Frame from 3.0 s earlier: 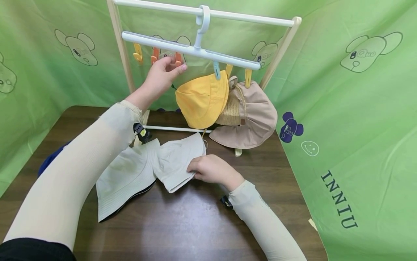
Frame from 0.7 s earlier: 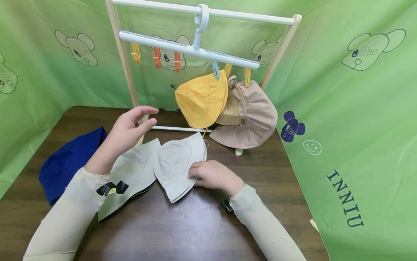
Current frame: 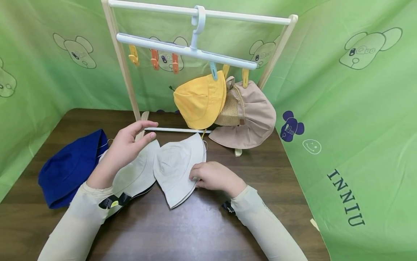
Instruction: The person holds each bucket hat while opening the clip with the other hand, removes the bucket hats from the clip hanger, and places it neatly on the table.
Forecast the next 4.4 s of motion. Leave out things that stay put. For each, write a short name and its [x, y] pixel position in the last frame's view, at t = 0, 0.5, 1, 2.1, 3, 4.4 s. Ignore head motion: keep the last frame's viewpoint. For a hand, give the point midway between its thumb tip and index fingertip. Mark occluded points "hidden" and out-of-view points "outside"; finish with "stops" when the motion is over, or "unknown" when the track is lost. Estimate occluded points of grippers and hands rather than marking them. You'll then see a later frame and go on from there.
left hand: [168, 130] [173, 135] [175, 138] [178, 143] [198, 126] unknown
right hand: [206, 183] [209, 177] [216, 170] [238, 140] [238, 122] unknown

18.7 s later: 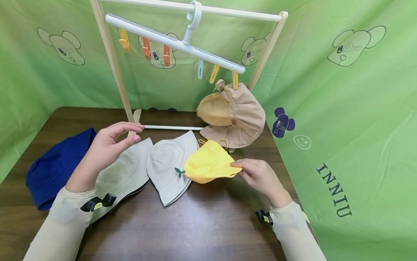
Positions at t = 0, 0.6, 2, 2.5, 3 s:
yellow bucket hat with green sprout: [210, 163] [209, 167] [205, 169] [202, 168] [199, 168]
right hand: [246, 167] [244, 175] [238, 181] [235, 181] [232, 182]

